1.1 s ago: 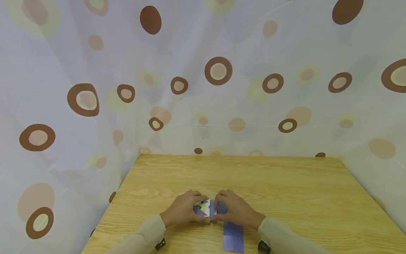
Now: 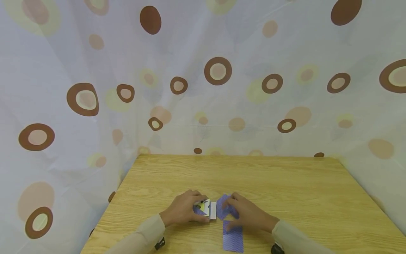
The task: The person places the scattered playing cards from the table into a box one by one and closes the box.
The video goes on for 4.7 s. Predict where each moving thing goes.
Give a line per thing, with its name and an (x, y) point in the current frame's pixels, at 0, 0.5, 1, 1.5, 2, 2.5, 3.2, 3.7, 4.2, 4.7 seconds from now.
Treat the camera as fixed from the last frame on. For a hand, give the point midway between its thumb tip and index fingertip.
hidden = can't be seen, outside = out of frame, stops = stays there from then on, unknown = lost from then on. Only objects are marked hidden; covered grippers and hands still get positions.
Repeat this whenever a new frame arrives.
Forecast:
blue-backed playing card: (233, 236) (235, 235) (240, 230) (240, 225) (251, 220) (255, 213) (256, 213) (253, 209) (254, 209) (256, 201)
right hand: (227, 214) (234, 219) (243, 213) (241, 212) (253, 206) (259, 209) (262, 209) (260, 209) (260, 207) (262, 201)

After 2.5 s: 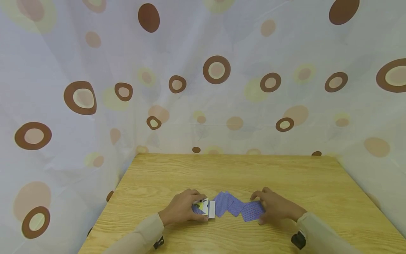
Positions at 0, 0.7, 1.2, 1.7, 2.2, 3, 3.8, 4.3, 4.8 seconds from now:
blue-backed playing card: (253, 211) (255, 212) (252, 208) (253, 207) (254, 199) (247, 199) (241, 198) (237, 198) (234, 200)
right hand: (257, 207) (261, 207) (258, 208) (259, 206) (260, 199) (254, 198) (248, 198) (244, 198) (241, 200)

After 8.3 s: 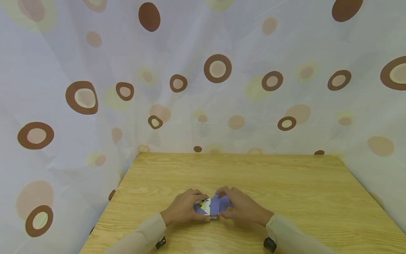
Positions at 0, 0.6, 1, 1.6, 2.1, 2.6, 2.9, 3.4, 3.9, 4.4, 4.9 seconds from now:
blue-backed playing card: hidden (232, 196) (232, 196) (231, 197) (233, 198) (237, 191) (239, 192) (241, 194) (242, 192) stops
right hand: (222, 201) (218, 207) (216, 206) (232, 196) (237, 196) (243, 190) (244, 189) (248, 194) (249, 192) stops

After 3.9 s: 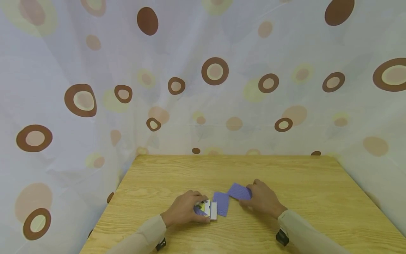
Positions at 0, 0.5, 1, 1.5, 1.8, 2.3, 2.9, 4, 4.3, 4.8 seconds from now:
blue-backed playing card: (240, 193) (240, 188) (239, 190) (237, 192) (236, 193) (233, 196) (230, 199) (224, 205) (223, 207) (222, 209)
right hand: (247, 193) (247, 189) (246, 191) (244, 192) (243, 193) (241, 195) (237, 198) (231, 204) (229, 205) (228, 206)

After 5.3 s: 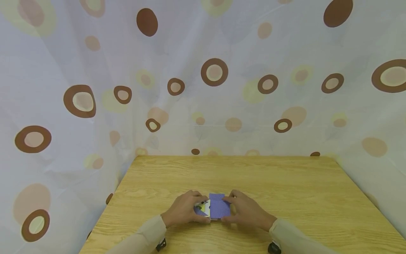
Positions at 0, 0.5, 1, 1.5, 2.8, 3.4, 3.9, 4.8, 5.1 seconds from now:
right hand: (225, 206) (222, 206) (222, 207) (220, 209) (218, 204) (223, 199) (231, 195) (226, 199) (230, 199)

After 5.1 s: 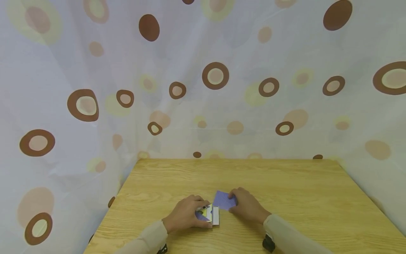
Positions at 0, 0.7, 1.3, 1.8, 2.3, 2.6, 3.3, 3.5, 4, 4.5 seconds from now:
blue-backed playing card: (225, 201) (231, 201) (233, 201) (231, 201) (228, 203) (227, 206) (225, 211) (225, 213) (225, 215) (222, 215)
right hand: (232, 202) (239, 200) (240, 200) (239, 201) (236, 202) (234, 204) (231, 210) (231, 211) (230, 213) (227, 212)

